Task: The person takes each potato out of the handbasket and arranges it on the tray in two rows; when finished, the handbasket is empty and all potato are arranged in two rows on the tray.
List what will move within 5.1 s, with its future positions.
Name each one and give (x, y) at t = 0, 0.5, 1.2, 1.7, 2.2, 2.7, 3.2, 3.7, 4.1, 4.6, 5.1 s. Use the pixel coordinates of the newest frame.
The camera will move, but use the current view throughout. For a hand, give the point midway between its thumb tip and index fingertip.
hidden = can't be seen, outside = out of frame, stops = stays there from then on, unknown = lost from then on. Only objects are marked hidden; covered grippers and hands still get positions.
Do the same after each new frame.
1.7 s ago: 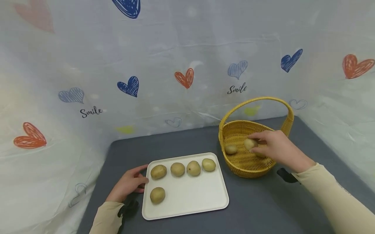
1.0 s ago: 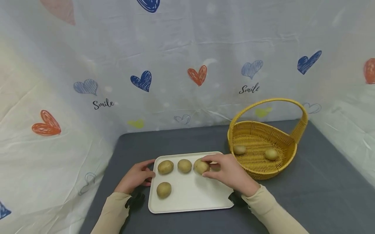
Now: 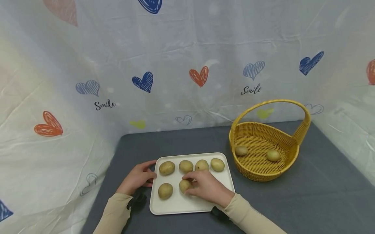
right hand: (182, 188) (183, 189) (181, 191) (181, 191) (184, 188) (185, 187) (230, 170) (271, 149) (269, 149) (267, 152) (267, 153)

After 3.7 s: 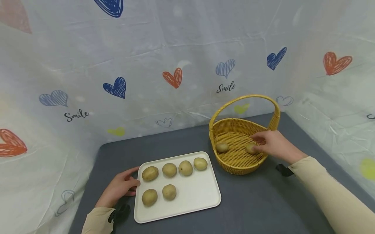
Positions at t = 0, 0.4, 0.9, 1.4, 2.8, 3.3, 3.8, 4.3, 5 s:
yellow-brown potato: (251, 148) (251, 148) (252, 148) (251, 148) (202, 169) (189, 179) (188, 185) stops
right hand: (249, 143) (247, 144) (246, 146) (246, 147) (199, 169) (185, 180) (184, 187) stops

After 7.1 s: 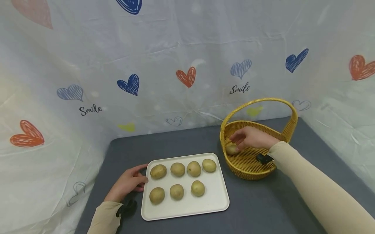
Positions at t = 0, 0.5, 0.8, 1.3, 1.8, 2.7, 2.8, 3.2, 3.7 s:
yellow-brown potato: (232, 150) (232, 150) (231, 149) (233, 146) (233, 151) (214, 181) stops
right hand: (232, 144) (230, 147) (229, 148) (231, 146) (231, 151) (213, 182) (212, 183) stops

